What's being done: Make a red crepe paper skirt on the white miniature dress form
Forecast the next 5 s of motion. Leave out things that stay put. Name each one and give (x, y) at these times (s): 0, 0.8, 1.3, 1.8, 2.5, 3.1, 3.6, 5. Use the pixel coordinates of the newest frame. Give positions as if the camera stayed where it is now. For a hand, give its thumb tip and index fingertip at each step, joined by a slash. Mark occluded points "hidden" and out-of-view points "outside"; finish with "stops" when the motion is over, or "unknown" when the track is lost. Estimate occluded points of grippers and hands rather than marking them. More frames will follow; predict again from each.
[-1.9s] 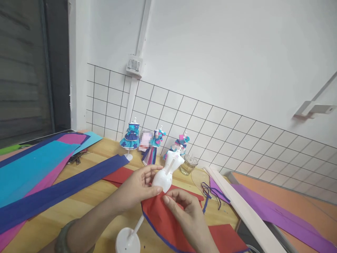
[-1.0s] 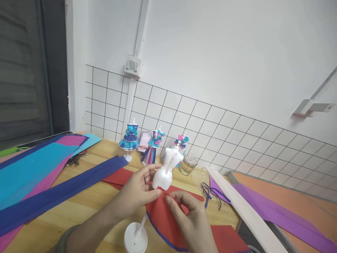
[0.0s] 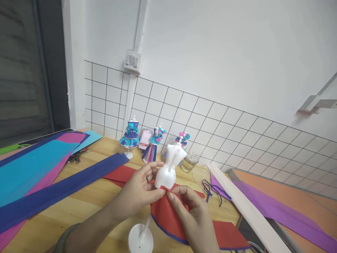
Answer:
white miniature dress form: (166, 177) (165, 176) (166, 178) (166, 180) (166, 179) (165, 177) (166, 179) (154, 172)
red crepe paper skirt with blue trim: (172, 219) (171, 223) (171, 223) (171, 222) (173, 219) (172, 221) (173, 222) (164, 192)
left hand: (167, 189)/(165, 166) (167, 192)/(164, 165) (165, 193)/(166, 165) (166, 194)/(167, 166) (168, 191)/(165, 167) (166, 190)/(164, 165) (168, 194)/(166, 167) (160, 176)/(158, 165)
right hand: (170, 192)/(168, 198) (168, 197)/(166, 202) (170, 197)/(170, 202) (170, 197)/(168, 204) (171, 192)/(170, 196) (171, 194)/(169, 197) (170, 194)/(170, 196) (159, 209)/(151, 205)

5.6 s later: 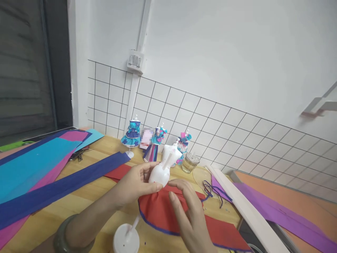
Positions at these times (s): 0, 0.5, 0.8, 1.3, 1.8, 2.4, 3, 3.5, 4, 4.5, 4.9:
white miniature dress form: (160, 176) (163, 180) (164, 179) (164, 179) (163, 178) (165, 180) (165, 180) (165, 181) (163, 181) (164, 184) (165, 186)
red crepe paper skirt with blue trim: (166, 211) (167, 223) (168, 223) (170, 222) (168, 222) (170, 223) (169, 223) (168, 221) (167, 220) (166, 227) (166, 228)
left hand: (164, 186)/(166, 165) (165, 193)/(169, 164) (166, 190)/(169, 164) (167, 196)/(170, 165) (165, 194)/(168, 163) (166, 198)/(170, 164) (167, 198)/(171, 166) (170, 200)/(172, 174) (168, 195)/(170, 174) (165, 203)/(171, 171) (166, 205)/(173, 174)
right hand: (171, 196)/(166, 191) (165, 197)/(166, 204) (166, 195)/(166, 201) (167, 193)/(165, 199) (168, 199)/(165, 203) (169, 197)/(167, 202) (169, 195)/(169, 199) (168, 196)/(168, 198) (170, 196)/(169, 197) (165, 204)/(166, 208) (168, 202)/(165, 211)

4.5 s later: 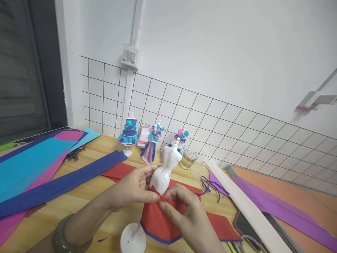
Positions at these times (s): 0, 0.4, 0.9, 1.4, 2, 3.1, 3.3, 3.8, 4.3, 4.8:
white miniature dress form: (160, 181) (161, 183) (161, 182) (161, 182) (161, 184) (162, 182) (162, 183) (162, 182) (159, 177) (155, 170)
red crepe paper skirt with blue trim: (162, 223) (163, 225) (161, 224) (163, 222) (162, 226) (163, 225) (163, 225) (164, 224) (164, 212) (162, 192)
left hand: (161, 200)/(167, 168) (162, 202)/(169, 171) (162, 198)/(170, 171) (164, 201)/(170, 171) (162, 204)/(172, 176) (162, 202)/(171, 169) (163, 202)/(171, 168) (167, 202)/(172, 170) (165, 190)/(168, 174) (159, 177)/(159, 162)
right hand: (161, 201)/(163, 204) (164, 199)/(162, 208) (164, 199)/(165, 204) (164, 195)/(164, 201) (166, 197)/(165, 210) (163, 197)/(163, 204) (163, 196)/(163, 204) (163, 196)/(164, 203) (169, 194)/(169, 192) (162, 209)/(154, 206)

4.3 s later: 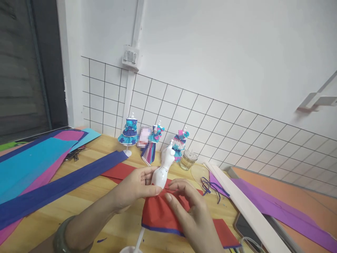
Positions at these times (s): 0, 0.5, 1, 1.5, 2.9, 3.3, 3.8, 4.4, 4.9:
white miniature dress form: (160, 178) (155, 170) (155, 174) (159, 182) (163, 181) stops
red crepe paper skirt with blue trim: (164, 213) (162, 192) (157, 196) (156, 222) (158, 222) (158, 223) (159, 223) (160, 222) (162, 220)
left hand: (165, 191)/(168, 175) (159, 178)/(159, 163) (156, 186)/(163, 168) (154, 196)/(161, 164) (160, 191)/(168, 166) (162, 199)/(168, 168) (161, 195)/(168, 166) (160, 197)/(168, 166) (163, 195)/(171, 166)
right hand: (169, 195)/(169, 193) (162, 211)/(154, 207) (143, 227)/(144, 219) (161, 195)/(160, 210) (161, 198)/(155, 201) (162, 196)/(156, 198) (161, 195)/(160, 205) (162, 196)/(160, 199) (164, 193)/(164, 197)

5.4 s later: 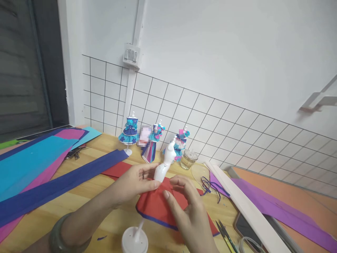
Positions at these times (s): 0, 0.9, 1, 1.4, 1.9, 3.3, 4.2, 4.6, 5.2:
white miniature dress form: (161, 174) (160, 176) (161, 178) (163, 179) (164, 182) (167, 182) stops
red crepe paper skirt with blue trim: (159, 204) (157, 211) (158, 214) (158, 220) (160, 224) (163, 226) (162, 223) (162, 223) (164, 222)
left hand: (163, 184)/(167, 163) (158, 186)/(162, 168) (158, 190)/(163, 170) (158, 189)/(167, 169) (159, 194)/(169, 173) (165, 199)/(172, 175) (164, 195)/(173, 175) (162, 196)/(171, 174) (162, 197)/(171, 174)
right hand: (167, 193)/(169, 186) (170, 194)/(166, 191) (169, 188)/(165, 198) (162, 197)/(167, 204) (166, 195)/(172, 216) (161, 195)/(161, 206) (163, 194)/(169, 208) (164, 195)/(162, 202) (165, 195)/(164, 200)

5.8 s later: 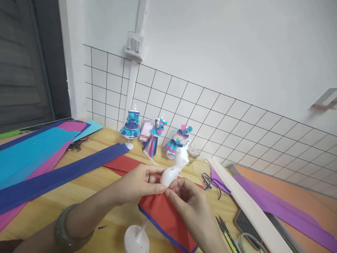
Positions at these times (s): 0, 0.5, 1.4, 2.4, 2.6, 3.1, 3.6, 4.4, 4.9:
white miniature dress form: (168, 176) (162, 166) (163, 170) (167, 170) (167, 171) (167, 171) (168, 172) (167, 169) (167, 169)
red crepe paper skirt with blue trim: (166, 214) (157, 192) (156, 205) (162, 212) stops
left hand: (169, 190)/(176, 172) (164, 174)/(169, 164) (161, 179)/(169, 163) (165, 180)/(172, 164) (165, 185)/(173, 165) (165, 191)/(173, 165) (167, 191)/(176, 166) (165, 179)/(174, 163) (165, 179)/(173, 160)
right hand: (166, 187)/(167, 191) (155, 202)/(157, 183) (174, 179)/(165, 191) (164, 185)/(162, 194) (164, 184)/(162, 193) (166, 182)/(163, 193) (165, 183)/(164, 194) (164, 183)/(159, 189) (162, 186)/(156, 180)

